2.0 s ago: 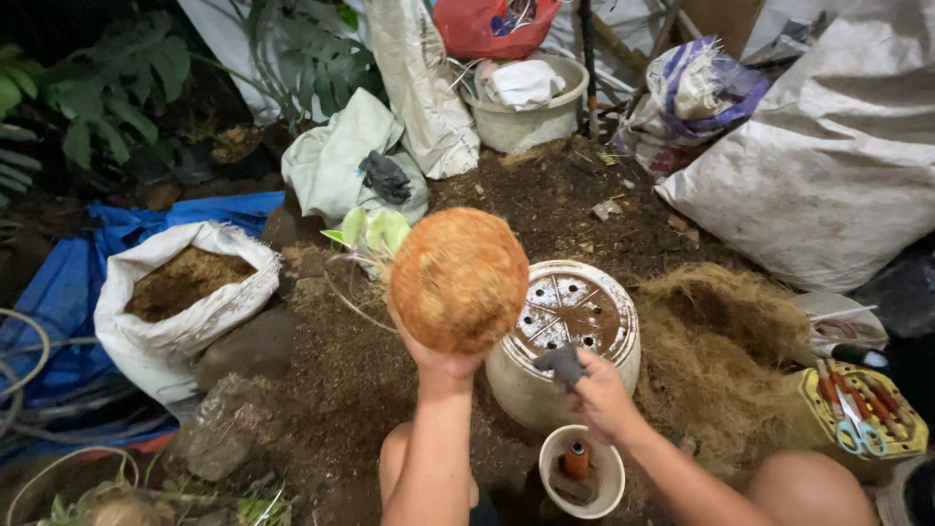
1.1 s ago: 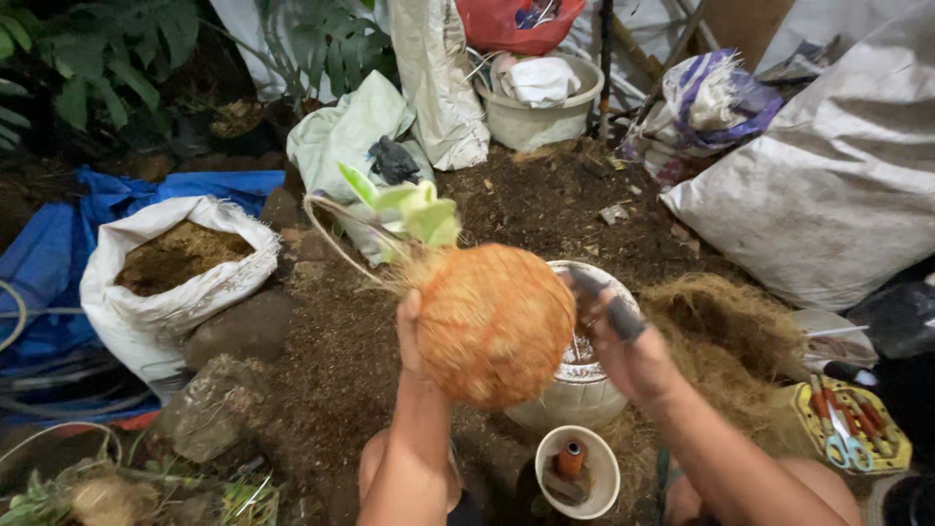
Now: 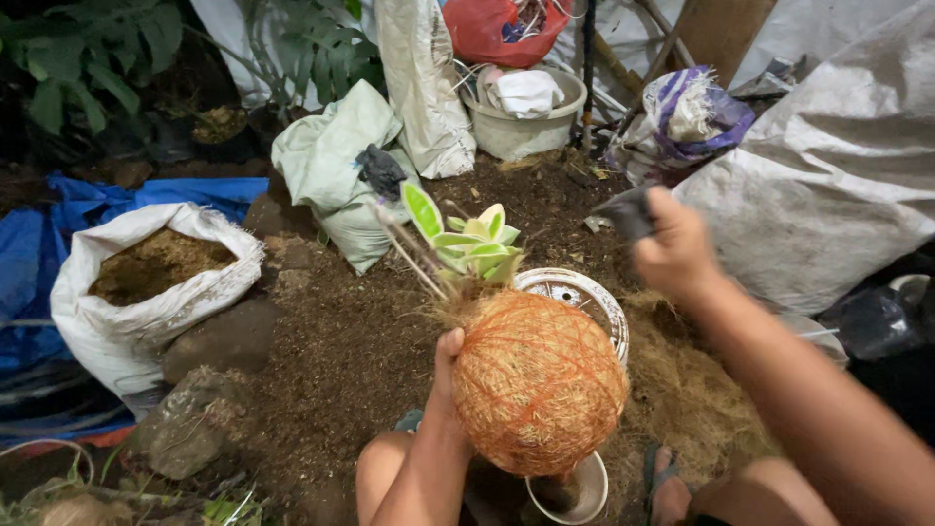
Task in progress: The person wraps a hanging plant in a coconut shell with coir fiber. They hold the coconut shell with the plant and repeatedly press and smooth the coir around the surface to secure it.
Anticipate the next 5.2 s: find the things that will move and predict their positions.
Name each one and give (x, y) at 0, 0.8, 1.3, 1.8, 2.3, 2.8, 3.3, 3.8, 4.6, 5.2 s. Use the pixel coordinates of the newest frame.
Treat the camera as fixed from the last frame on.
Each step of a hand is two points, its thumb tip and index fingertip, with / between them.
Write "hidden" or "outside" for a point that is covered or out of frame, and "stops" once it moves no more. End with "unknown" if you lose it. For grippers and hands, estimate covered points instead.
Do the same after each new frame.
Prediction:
coir-wrapped ball with variegated plant and hanging loop: (538, 383) (524, 351) (513, 339) (413, 292) (389, 269) (413, 274) (487, 293) (486, 291) (478, 288) (511, 295)
left hand: (457, 331)/(518, 315) (454, 314)/(500, 290) (433, 310)/(474, 273) (377, 288)/(421, 254) (318, 294)/(346, 239) (342, 295)/(377, 236) (412, 287)/(464, 242) (418, 294)/(466, 260) (412, 297)/(457, 258) (434, 295)/(475, 266)
right hand: (626, 218)/(617, 213) (627, 361)/(623, 346) (644, 282)/(630, 279) (590, 377)/(585, 370) (598, 476)/(586, 415) (738, 289)/(703, 282) (569, 345)/(561, 325) (603, 335)/(600, 308) (536, 376)/(527, 354) (611, 383)/(603, 376)

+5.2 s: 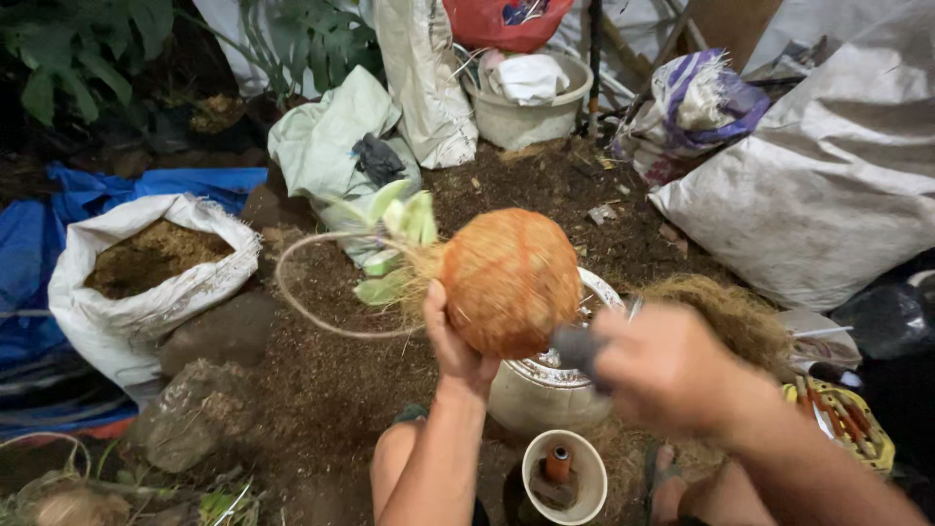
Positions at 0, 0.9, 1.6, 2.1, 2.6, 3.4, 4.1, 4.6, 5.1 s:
coir-wrapped ball with variegated plant and hanging loop: (510, 283) (554, 354) (548, 348) (541, 352) (578, 389) (582, 424) (518, 318) (536, 349) (528, 333)
left hand: (429, 283)/(473, 253) (490, 311)/(537, 294) (493, 303)/(539, 279) (486, 311)/(527, 276) (521, 326)/(563, 317) (537, 355)/(559, 353) (457, 276)/(490, 264) (508, 302)/(515, 286) (496, 294)/(502, 272)
right hand: (610, 375)/(602, 368) (628, 309)/(599, 288) (623, 395)/(610, 376) (568, 458)/(554, 439) (617, 304)/(601, 303) (593, 325)/(584, 318) (575, 408)/(557, 394) (597, 321)/(578, 303) (552, 478)/(551, 466)

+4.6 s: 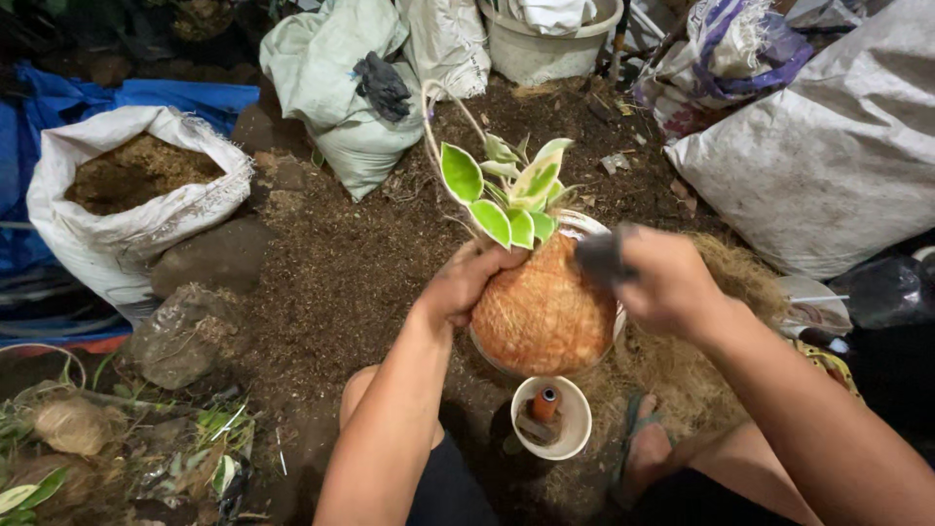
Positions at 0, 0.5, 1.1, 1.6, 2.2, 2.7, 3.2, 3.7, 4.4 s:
coir-wrapped ball with variegated plant and hanging loop: (544, 304) (536, 287) (548, 322) (542, 309) (543, 305) (541, 302) (543, 306) (557, 334) (537, 301)
left hand: (519, 252)/(525, 236) (506, 243)/(513, 219) (522, 268)/(535, 251) (527, 269)/(535, 243) (514, 257)/(525, 244) (519, 256)/(518, 236) (524, 258)/(534, 234) (531, 267)/(540, 254) (510, 248)/(520, 228)
right hand: (612, 279)/(595, 259) (547, 431)/(548, 420) (568, 280)/(551, 270) (588, 358)/(614, 361) (543, 433)/(537, 422) (604, 453)/(607, 408) (624, 403)/(606, 364) (592, 250)/(582, 243) (582, 372)/(610, 367)

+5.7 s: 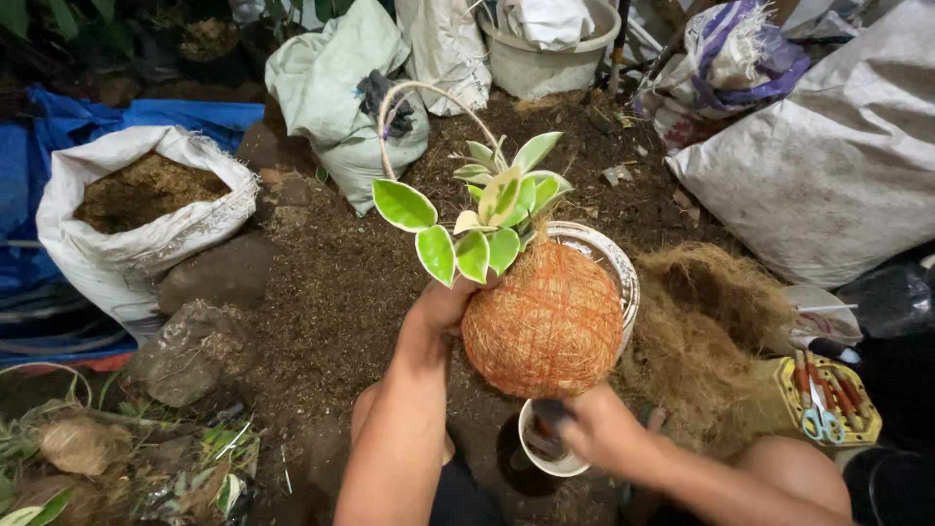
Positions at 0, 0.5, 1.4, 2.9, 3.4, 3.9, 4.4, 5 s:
coir-wrapped ball with variegated plant and hanging loop: (542, 319) (555, 338) (553, 350) (557, 323) (561, 341) (549, 317) (561, 349) (556, 327)
left hand: (496, 272)/(506, 249) (517, 278)/(526, 268) (516, 286)/(532, 275) (526, 284)/(542, 252) (537, 292)/(550, 269) (527, 271)/(535, 254) (538, 300)/(557, 272) (532, 277)/(548, 263)
right hand: (554, 418)/(551, 405) (584, 255)/(573, 249) (587, 270)/(583, 268) (563, 416)/(558, 399) (597, 267)/(590, 259) (562, 437)/(551, 422) (610, 259)/(602, 244) (597, 409)/(593, 386)

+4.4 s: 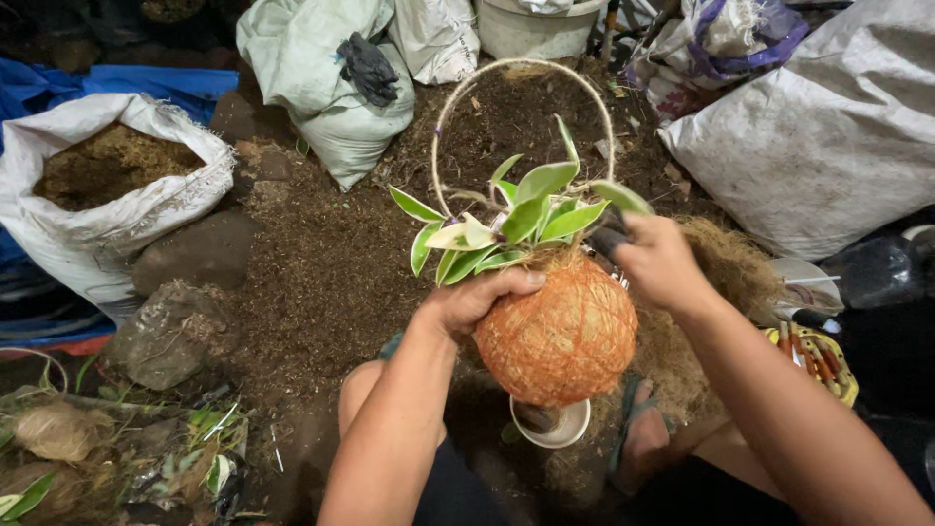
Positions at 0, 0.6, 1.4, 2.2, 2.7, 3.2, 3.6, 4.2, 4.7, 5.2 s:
coir-wrapped ball with variegated plant and hanging loop: (555, 329) (550, 307) (543, 295) (550, 303) (553, 310) (554, 309) (553, 298) (559, 311) (537, 279) (552, 305)
left hand: (533, 279)/(552, 251) (527, 256)/(542, 242) (523, 245)/(530, 231) (530, 257)/(537, 234) (523, 259)/(540, 241) (541, 265)/(541, 239) (529, 247)/(540, 233) (544, 267)/(548, 234) (520, 237)/(513, 208) (547, 263)/(539, 233)
right hand: (606, 238)/(597, 223) (591, 389)/(588, 366) (569, 416)/(567, 402) (570, 420)/(559, 398) (545, 324)/(539, 319) (611, 271)/(599, 256) (543, 356)/(537, 348) (575, 232)/(568, 233) (543, 413)/(543, 393) (593, 224)/(578, 206)

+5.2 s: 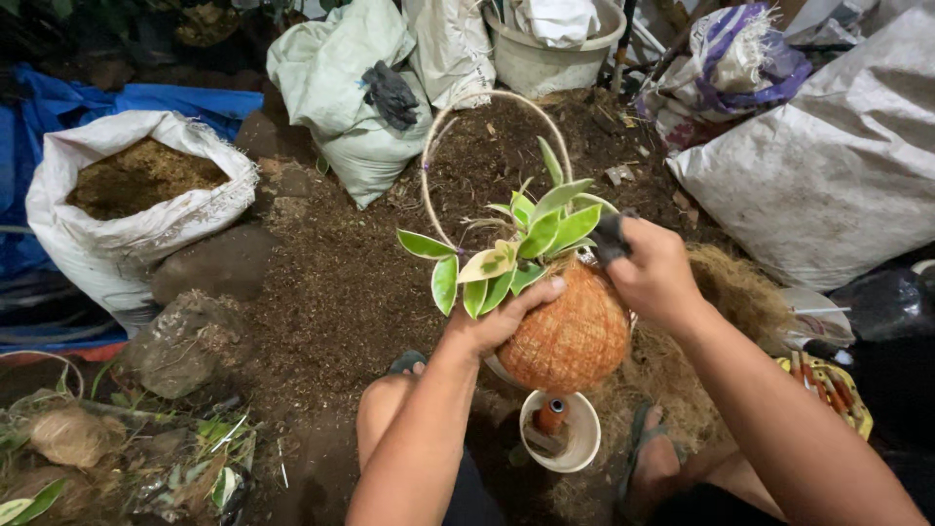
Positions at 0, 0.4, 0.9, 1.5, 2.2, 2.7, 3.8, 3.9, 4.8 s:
coir-wrapped ball with variegated plant and hanging loop: (564, 326) (562, 312) (569, 347) (559, 336) (552, 330) (559, 327) (559, 345) (562, 352) (565, 360)
left hand: (560, 284)/(552, 255) (541, 268)/(544, 245) (555, 314)/(559, 281) (511, 294)/(539, 250) (520, 278)/(541, 254) (517, 269)/(547, 262) (530, 283)/(555, 279) (534, 287)/(560, 288) (530, 291)/(561, 294)
right hand: (604, 248)/(590, 230) (543, 399)/(538, 382) (606, 259)/(587, 254) (565, 379)/(551, 368) (633, 357)/(617, 333) (564, 428)/(550, 412) (626, 375)/(637, 367) (621, 299)/(615, 287) (601, 284)/(588, 274)

